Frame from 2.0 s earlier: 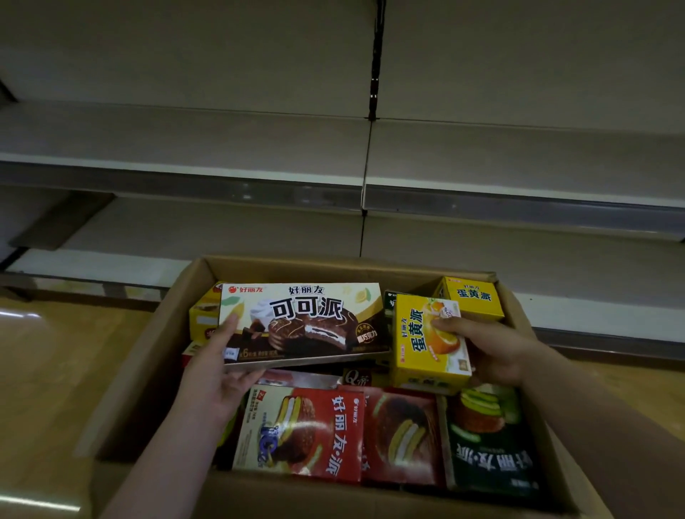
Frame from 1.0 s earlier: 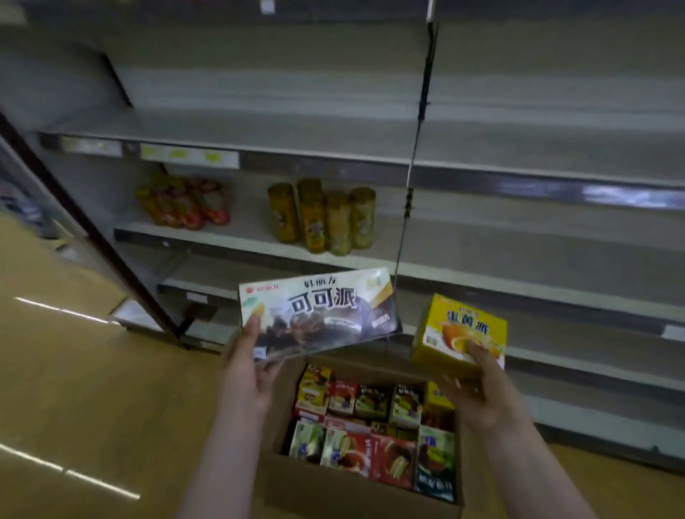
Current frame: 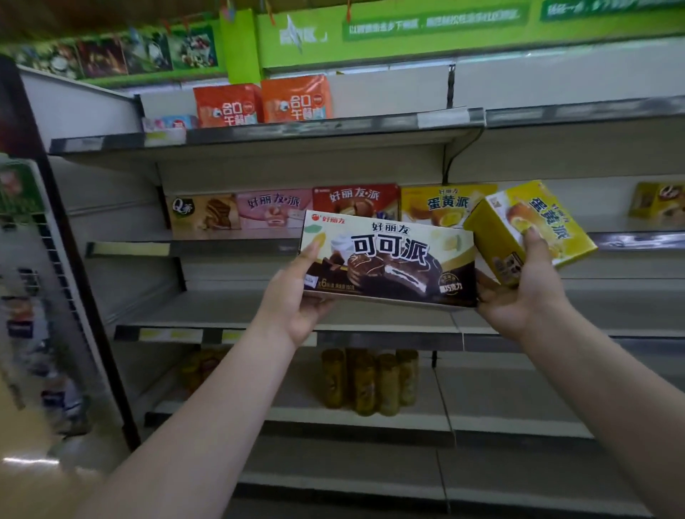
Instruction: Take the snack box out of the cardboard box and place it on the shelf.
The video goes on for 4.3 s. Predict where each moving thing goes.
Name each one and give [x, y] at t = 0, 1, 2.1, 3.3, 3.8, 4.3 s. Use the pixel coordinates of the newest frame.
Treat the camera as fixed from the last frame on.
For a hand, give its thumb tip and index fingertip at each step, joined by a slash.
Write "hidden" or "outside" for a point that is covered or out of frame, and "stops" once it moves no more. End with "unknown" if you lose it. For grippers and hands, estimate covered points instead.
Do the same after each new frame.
white and brown cocoa pie box: [387, 259] [541, 199] [551, 201] [527, 200] stops
small yellow custard pie box: [530, 231] [664, 177] [641, 157] [607, 164] [624, 177] outside
left hand: [324, 247]/[329, 251] [502, 177]/[488, 185] [507, 202]/[496, 199] [522, 217]/[507, 209] [581, 177]/[554, 184] outside/[676, 182]
right hand: [519, 225]/[488, 247] [647, 164]/[616, 190] [639, 147]/[609, 183] [595, 159]/[579, 189] [624, 172]/[617, 189] outside

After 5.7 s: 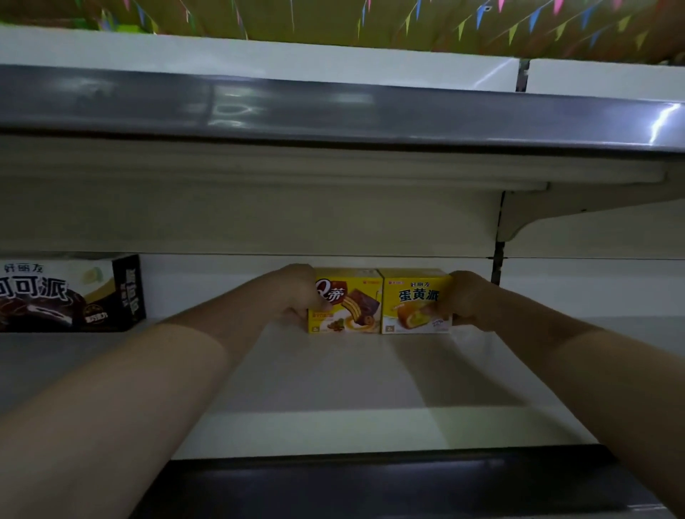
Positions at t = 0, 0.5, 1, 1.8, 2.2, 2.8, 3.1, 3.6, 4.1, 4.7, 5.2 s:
small yellow custard pie box: [417, 303] [418, 302] [442, 337] hidden hidden hidden hidden hidden hidden hidden hidden
left hand: [336, 309]/[320, 302] [300, 325]/[292, 315] [118, 360]/[126, 376] unknown
right hand: [419, 318]/[428, 302] [425, 308]/[463, 280] [336, 363]/[349, 376] unknown

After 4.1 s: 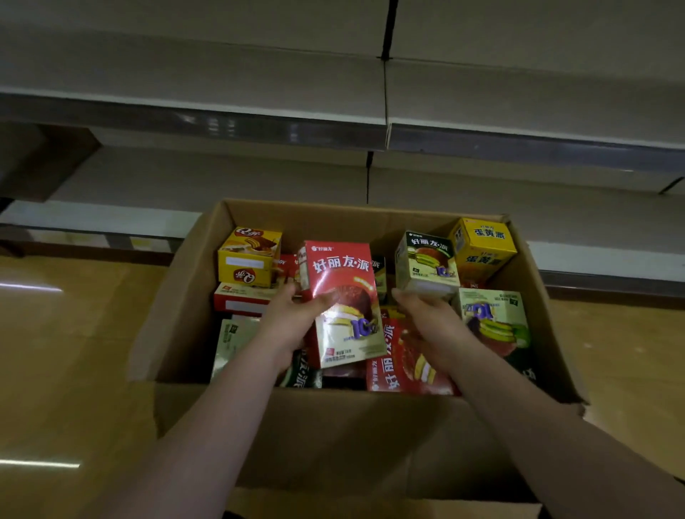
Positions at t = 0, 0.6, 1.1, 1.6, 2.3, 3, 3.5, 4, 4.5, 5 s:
small red choco pie box: [342, 303] [335, 303] [375, 290] [364, 271] [348, 334] [350, 352] [363, 312] [345, 310] [347, 297] [393, 192]
small green matcha pie box: [427, 263] [424, 260] [423, 263] [420, 248] [412, 308] [401, 321] [402, 259] [390, 294] [396, 293] [538, 201]
left hand: [341, 295]/[325, 286] [337, 290]/[323, 287] [362, 262]/[370, 273] [362, 273]/[334, 258] [352, 313]/[354, 256] [350, 314]/[329, 303] [341, 298]/[328, 297] [336, 293]/[331, 291] [334, 265]/[324, 266] [331, 129]/[285, 158]
right hand: [393, 291]/[392, 300] [413, 257]/[414, 275] [410, 270]/[393, 286] [420, 264]/[397, 265] [451, 306]/[407, 290] [425, 312]/[400, 296] [399, 297]/[418, 229] [410, 268]/[419, 256] [413, 283]/[410, 276] [603, 167]/[558, 206]

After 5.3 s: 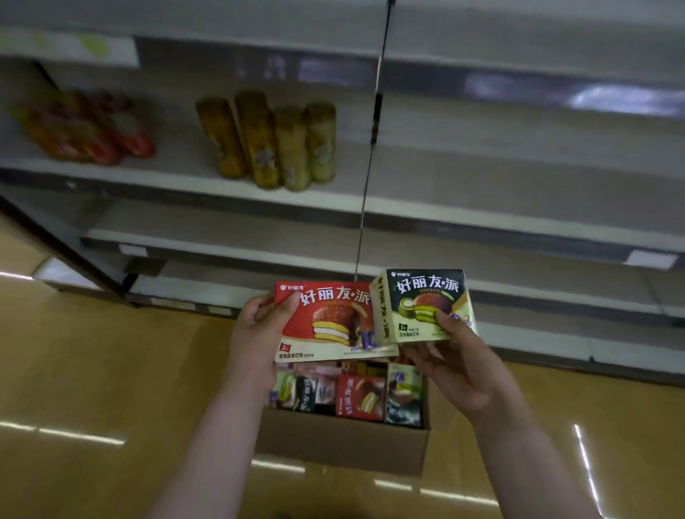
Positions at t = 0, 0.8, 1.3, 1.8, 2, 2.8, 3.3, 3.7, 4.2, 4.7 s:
small red choco pie box: [332, 320] outside outside outside outside outside outside outside outside outside
small green matcha pie box: [424, 305] hidden hidden hidden hidden outside outside outside outside outside

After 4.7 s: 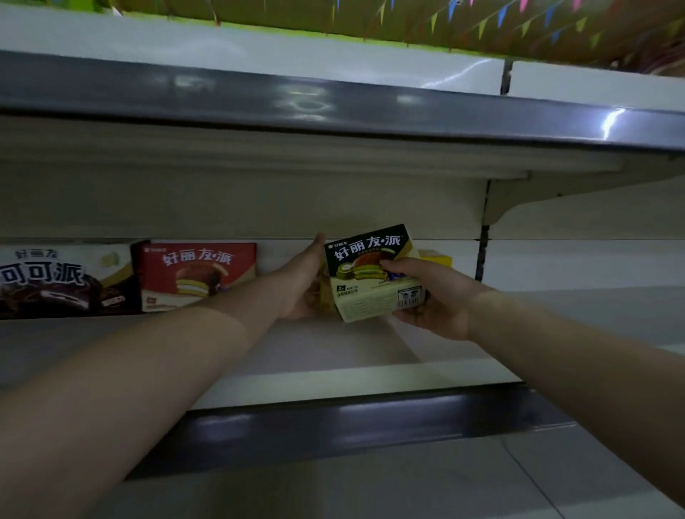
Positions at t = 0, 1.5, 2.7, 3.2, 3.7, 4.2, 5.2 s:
small green matcha pie box: [374, 272] [354, 286] [375, 281] hidden hidden hidden hidden
left hand: [323, 234]/[343, 275] [342, 298]/[334, 278] [338, 291]/[317, 290] unknown
right hand: [379, 266]/[382, 272] [376, 307]/[388, 302] [371, 303]/[388, 319] unknown

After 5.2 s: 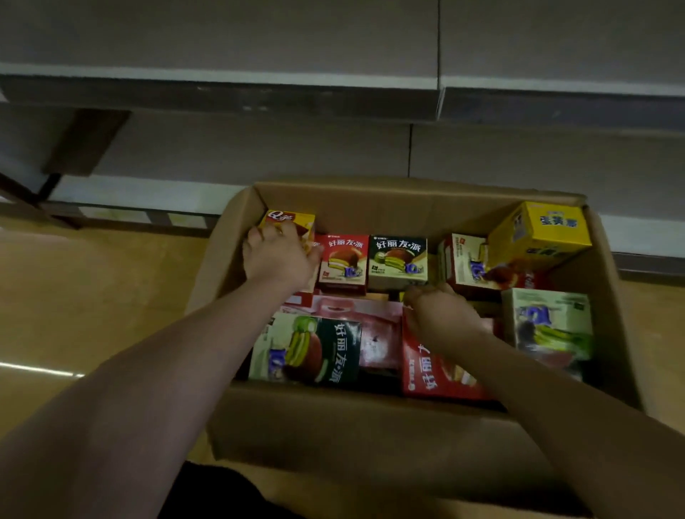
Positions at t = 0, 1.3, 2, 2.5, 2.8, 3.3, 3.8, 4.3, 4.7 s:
small yellow Q cake box: [287, 229] [393, 291] [363, 271] [324, 243] [337, 254] [288, 229] [328, 260] [342, 264] [345, 263]
large red choco pie box: [449, 362] [449, 362] [446, 342] [440, 261] [489, 238] [447, 280] [429, 289] [422, 290] [421, 290]
left hand: [320, 244]/[286, 227] [393, 293]/[379, 280] [361, 275]/[355, 264] [322, 245]/[328, 238] [332, 252]/[342, 246] [282, 224]/[292, 223] [324, 251]/[335, 256] [339, 252]/[344, 257] [346, 252]/[348, 259]
right hand: [411, 307]/[408, 296] [421, 312]/[433, 283] [438, 337]/[438, 306] [453, 232]/[458, 221] [526, 203]/[526, 208] [405, 293]/[418, 259] [386, 323]/[390, 274] [490, 303]/[490, 314] [403, 283]/[405, 300]

